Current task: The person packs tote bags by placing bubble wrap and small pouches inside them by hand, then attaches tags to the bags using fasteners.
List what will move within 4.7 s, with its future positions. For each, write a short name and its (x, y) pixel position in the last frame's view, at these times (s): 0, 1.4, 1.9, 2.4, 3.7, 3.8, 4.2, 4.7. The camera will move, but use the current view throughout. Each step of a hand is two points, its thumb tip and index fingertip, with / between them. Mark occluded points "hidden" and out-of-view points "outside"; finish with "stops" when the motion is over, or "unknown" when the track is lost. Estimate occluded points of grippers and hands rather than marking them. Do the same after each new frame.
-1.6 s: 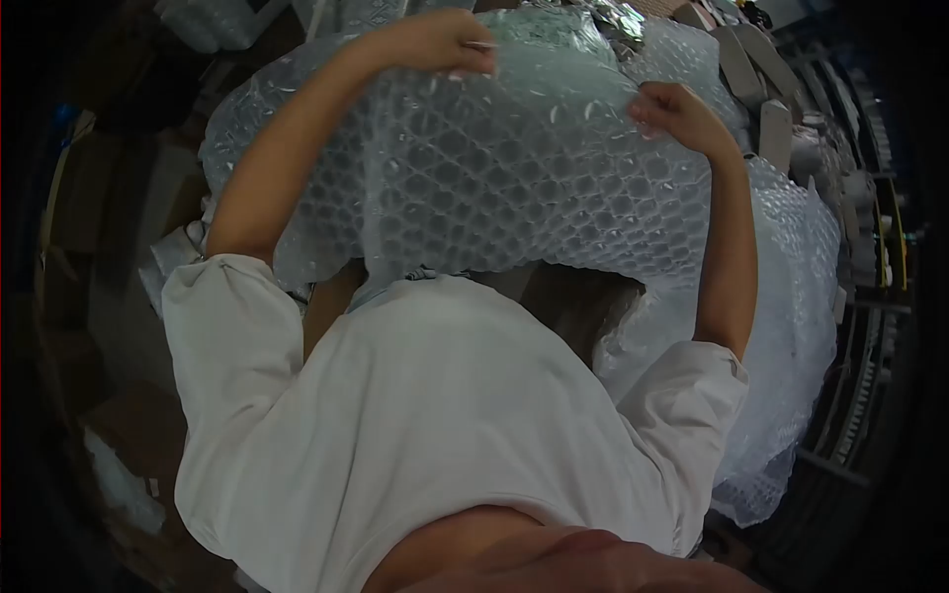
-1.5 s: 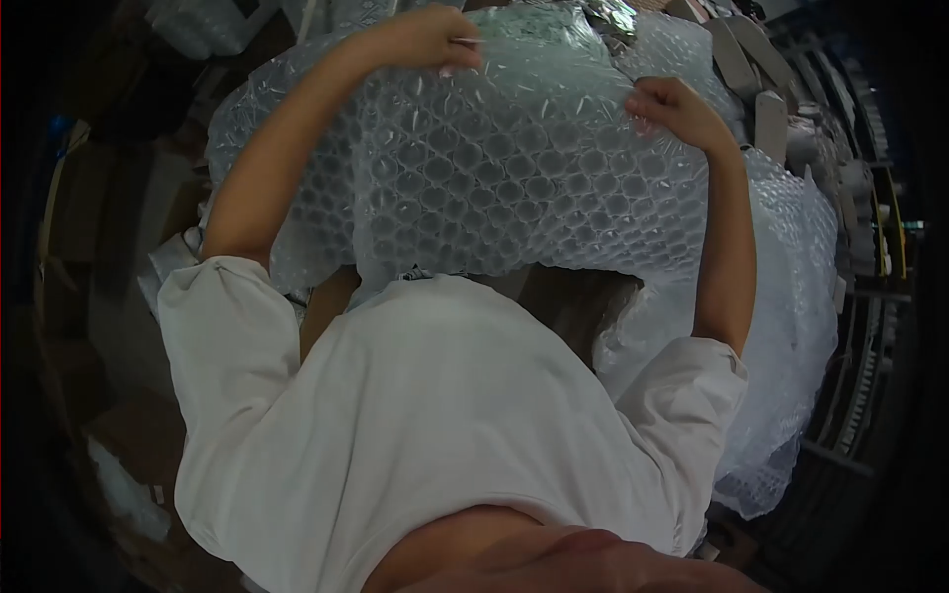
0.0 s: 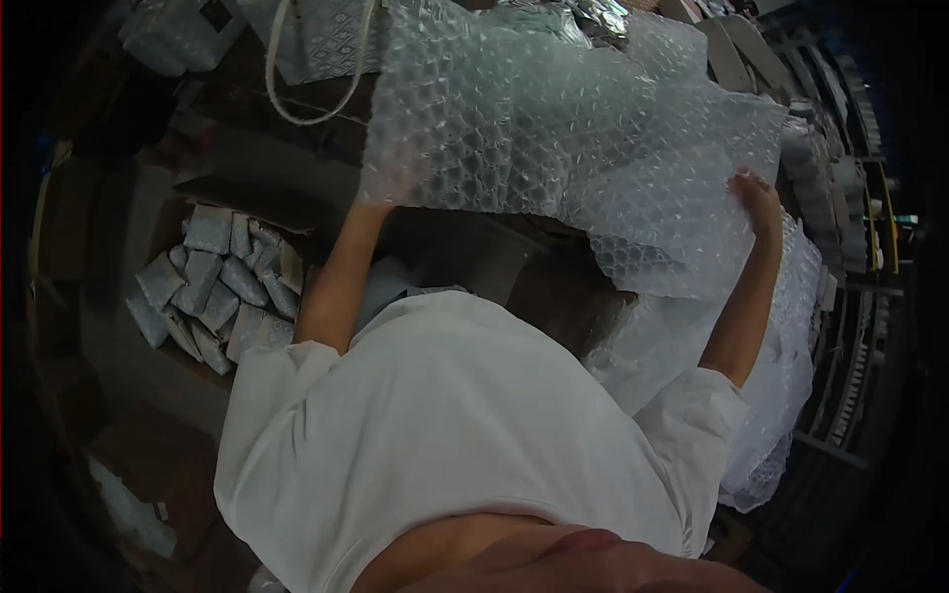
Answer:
white patterned tote bag: (319, 37) (319, 37) (370, 22) outside outside (345, 3) (302, 1) (288, 20)
bubble wrap sheet: (571, 141) (593, 57) outside outside (344, 23) (340, 25) outside outside
left hand: (414, 156)/(435, 150) (560, 16)/outside (304, 11)/outside outside outside (306, 18)/(312, 9) (281, 6)/outside (210, 275)/(221, 287)
right hand: (737, 181)/(734, 172) (626, 34)/(610, 2) outside outside outside outside outside outside

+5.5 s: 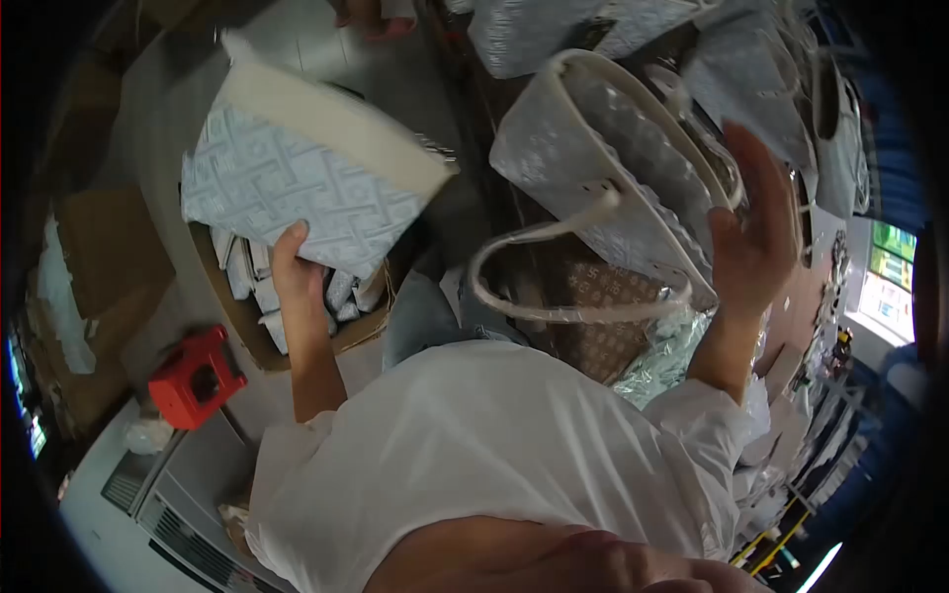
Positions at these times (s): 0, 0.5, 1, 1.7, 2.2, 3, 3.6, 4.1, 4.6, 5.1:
white patterned tote bag: (608, 178) (630, 208) (633, 193) (659, 215) (647, 208) (658, 217) (653, 209) (641, 207) (627, 192) (668, 166)
small patterned pouch: (308, 163) (808, 229) (675, 197) (722, 257) (722, 257) (722, 257) hidden hidden hidden hidden
left hand: (303, 226)/(291, 188) (603, 147)/(613, 134) (578, 175)/(596, 149) (625, 193)/(637, 187) (610, 200)/(621, 192) (610, 213)/(619, 211) (625, 230)/(621, 217) (622, 226)/(624, 224) (629, 245)/(652, 233) (706, 234)/(710, 213)
right hand: (726, 184)/(756, 151) (808, 252)/(836, 231) (696, 232)/(701, 194) (587, 383)/(585, 352) (696, 239)/(695, 228) (738, 163)/(748, 153) (744, 248)/(741, 243) (650, 230)/(643, 231) (652, 238)/(638, 238) (674, 430)/(672, 430)

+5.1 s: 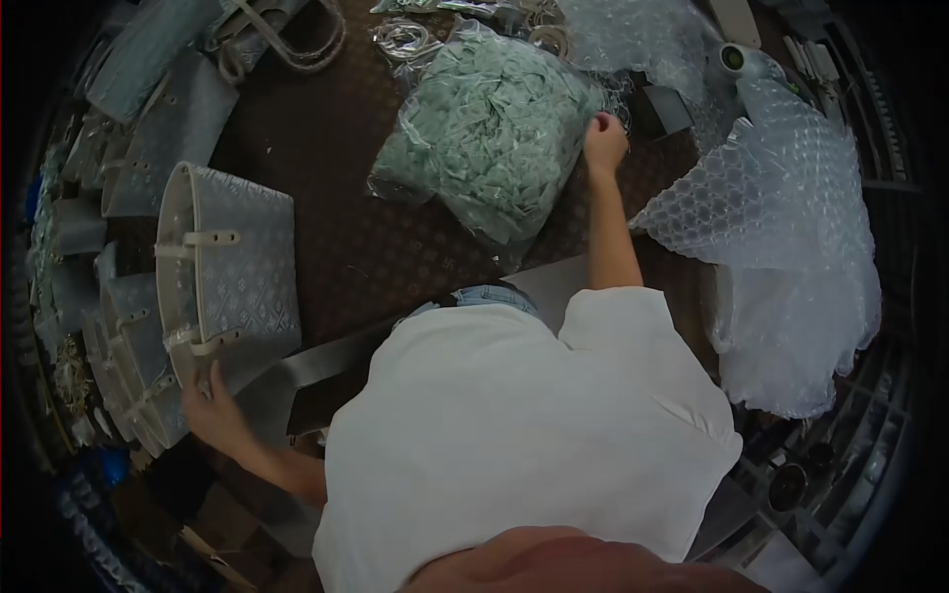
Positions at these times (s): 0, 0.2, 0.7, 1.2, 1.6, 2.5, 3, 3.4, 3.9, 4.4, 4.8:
white patterned tote bag: (230, 274) (235, 300) stops
thin white string fastener: hidden hidden (605, 155) (599, 163) (611, 151) (443, 194) (293, 256) (259, 335) (269, 320) stops
black hang tag: hidden hidden hidden hidden (633, 90) (322, 180) (292, 294) (261, 353) (269, 344) (289, 348) (283, 346)
black hang tag: hidden hidden hidden hidden hidden (334, 165) (325, 197) stops
left hand: (213, 361)/(201, 363) (290, 271)/(284, 267) (621, 115)/(641, 111) (636, 119)/(651, 115) (612, 99)/(615, 82) (330, 181)/(320, 179) (301, 308)/(281, 292) (274, 356)/(252, 341) (280, 348)/(257, 325) (288, 346)/(270, 328) (274, 332)/(272, 325)
right hand: (587, 115)/(591, 115) (608, 139)/(614, 143) (601, 181)/(601, 177) (589, 190)/(590, 184) (604, 184)/(599, 177) (408, 139)/(409, 149) (297, 269)/(306, 273) (268, 339)/(281, 330) (276, 323)/(294, 316) (284, 325)/(307, 327) (284, 328)/(294, 320)

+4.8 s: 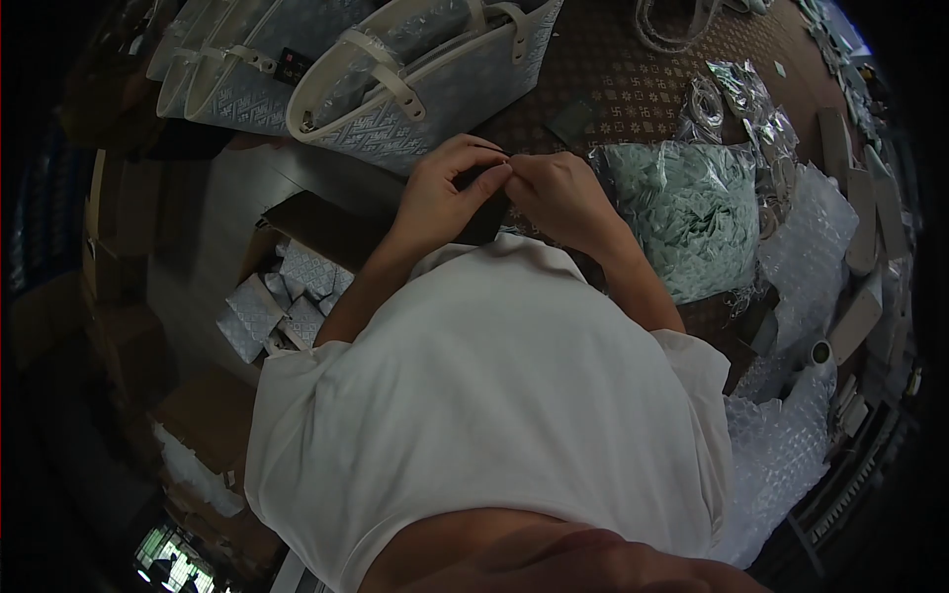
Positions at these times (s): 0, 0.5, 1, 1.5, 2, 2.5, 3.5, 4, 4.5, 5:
thin white string fastener: (503, 159) (499, 152) (492, 151) (490, 167) (518, 177) (523, 158) (486, 145) (492, 168) (449, 123) (437, 107)
black hang tag: (486, 185) (479, 165) (476, 153) (474, 184) (497, 200) (477, 178) (480, 171) (484, 192) (442, 142) (441, 98)
left hand: (498, 169)/(501, 162) (490, 158)/(488, 147) (484, 161)/(485, 141) (475, 169)/(485, 158) (491, 184)/(504, 180) (475, 166)/(483, 155) (475, 168)/(484, 149) (484, 167)/(487, 165) (422, 117)/(413, 114) (395, 88)/(400, 78)
right hand: (511, 178)/(519, 182) (512, 163)/(515, 156) (505, 156)/(506, 153) (502, 174)/(506, 170) (510, 193)/(531, 179) (533, 166)/(527, 159) (498, 155)/(501, 155) (501, 169)/(512, 158) (463, 132)/(462, 123) (416, 78)/(419, 73)

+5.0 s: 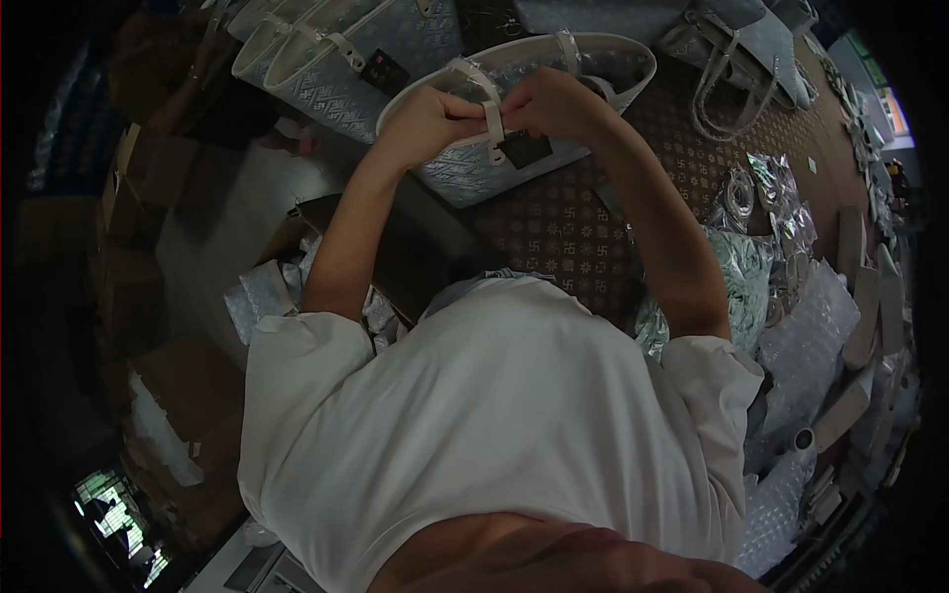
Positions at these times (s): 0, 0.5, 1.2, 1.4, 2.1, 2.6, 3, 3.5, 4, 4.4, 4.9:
white patterned tote bag: (512, 122) (512, 122) (512, 122) (512, 122) (512, 122) (512, 122) (532, 76) (454, 65) stops
white patterned tote bag: hidden hidden hidden hidden hidden outside outside (743, 90) (669, 175) (654, 244) (641, 237)
thin white string fastener: (524, 157) (515, 140) (499, 161) (501, 161) (505, 159) (515, 162) hidden hidden hidden hidden hidden
black hang tag: (525, 148) (510, 151) (502, 173) (508, 174) (510, 175) (514, 177) (495, 138) (442, 108) stops
small desiccant packet: hidden hidden hidden hidden hidden hidden hidden hidden hidden (714, 293) (623, 251)
left hand: (485, 126)/(490, 118) (464, 169)/(464, 161) (502, 185)/(507, 184) (502, 187)/(508, 187) (502, 187)/(508, 187) (516, 191)/(506, 172) (472, 106)/(464, 83) (544, 48)/(521, 2) (587, 128)/(599, 104) (587, 160)/(611, 143) (578, 265)/(626, 160)
right hand: (507, 123)/(508, 118) (556, 163)/(557, 169) (517, 198)/(526, 185) (517, 198)/(526, 190) (521, 197)/(532, 193) (555, 197)/(561, 186) outside (767, 66)/(783, 72) (708, 251)/(711, 247) (718, 295)/(721, 293) (751, 244)/(760, 225)

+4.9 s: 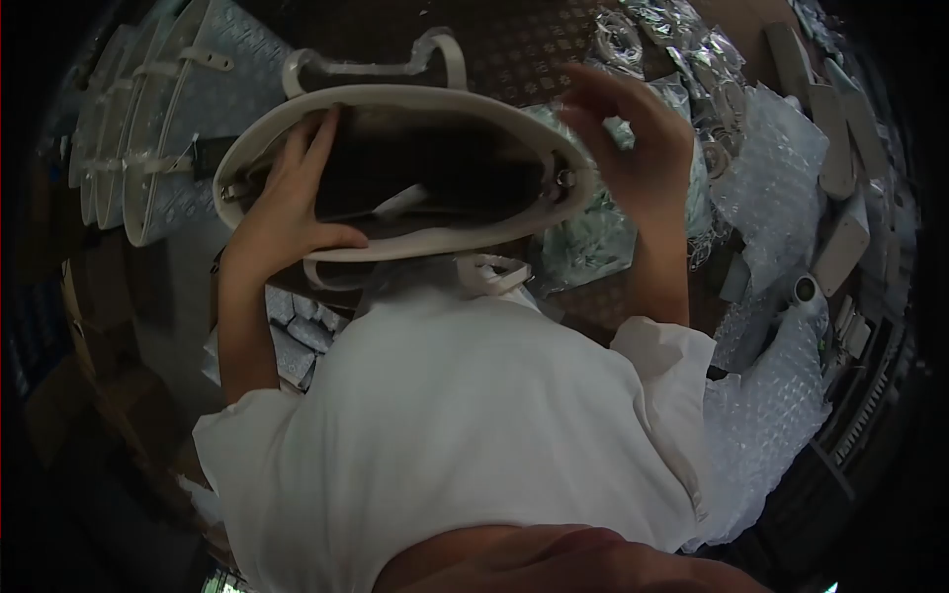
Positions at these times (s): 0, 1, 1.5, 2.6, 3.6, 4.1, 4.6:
white patterned tote bag: (408, 175) (370, 175) (398, 192) (525, 410) stops
long bubble wrap strip: (764, 423) (764, 423) (764, 423) (702, 529) (727, 460) stops
bubble wrap sheet: hidden hidden hidden (508, 453) (468, 373) (679, 170) (675, 234)
left hand: (361, 241)/(339, 105) (369, 217)/(329, 105) (350, 148)/(346, 105) (246, 429)/(218, 412) (397, 356)/(379, 313) (279, 282)/(245, 264) (500, 335)/(506, 248)
right hand: (580, 101)/(580, 69) (398, 148)/(396, 138) (388, 156)/(399, 136) (674, 426)/(677, 414) (749, 387)/(779, 368) unknown

